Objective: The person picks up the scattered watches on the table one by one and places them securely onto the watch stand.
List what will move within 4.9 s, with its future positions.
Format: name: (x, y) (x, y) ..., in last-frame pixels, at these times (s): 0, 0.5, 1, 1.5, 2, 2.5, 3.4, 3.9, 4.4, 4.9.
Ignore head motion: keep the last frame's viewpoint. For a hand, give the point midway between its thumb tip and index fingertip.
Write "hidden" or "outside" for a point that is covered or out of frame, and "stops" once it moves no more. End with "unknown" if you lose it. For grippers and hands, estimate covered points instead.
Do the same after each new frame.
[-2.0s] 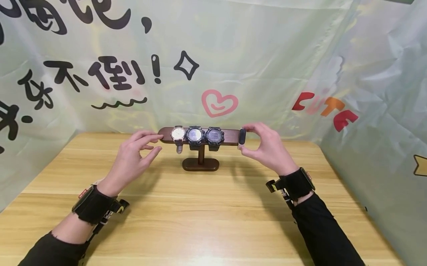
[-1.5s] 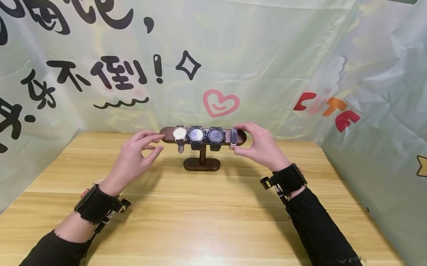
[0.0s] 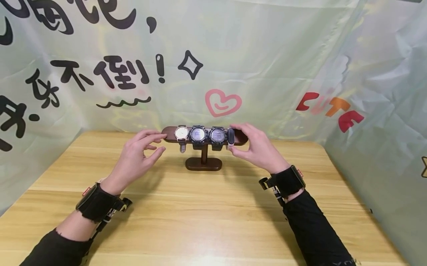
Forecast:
left hand: (167, 142) (167, 144) (165, 148) (155, 151) (141, 159) (129, 168) (123, 175) stops
right hand: (234, 137) (235, 135) (229, 138) (218, 149) (205, 165) (193, 182) (183, 204) (181, 207) stops

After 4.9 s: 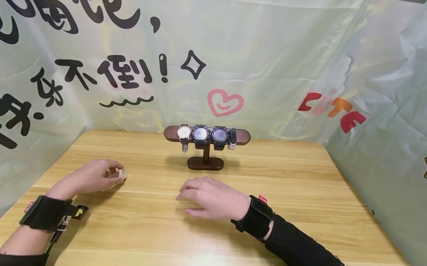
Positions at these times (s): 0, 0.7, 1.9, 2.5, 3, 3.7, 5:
white round-faced watch with pale strap: (123, 174) (125, 172) (140, 158) (148, 159) (158, 165) (165, 170) (169, 174)
left hand: (126, 176) (130, 176) (145, 161) (152, 163) (163, 169) (167, 173) (171, 178)
right hand: (184, 206) (184, 206) (188, 197) (181, 189) (173, 184) (172, 189) (175, 177)

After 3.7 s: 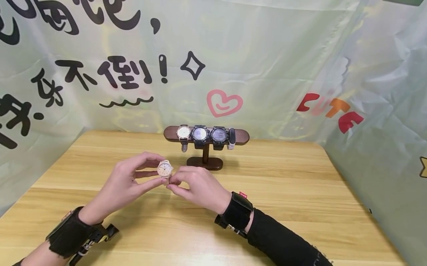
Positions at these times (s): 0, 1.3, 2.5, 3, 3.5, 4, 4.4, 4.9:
white round-faced watch with pale strap: (165, 169) (169, 174) (186, 169) (222, 154) (250, 141) (263, 136) (260, 136) (249, 135)
left hand: (167, 172) (170, 178) (168, 172) (167, 146) (168, 138) stops
right hand: (171, 188) (175, 177) (189, 173) (226, 157) (254, 144) (267, 139) (264, 138) (254, 137)

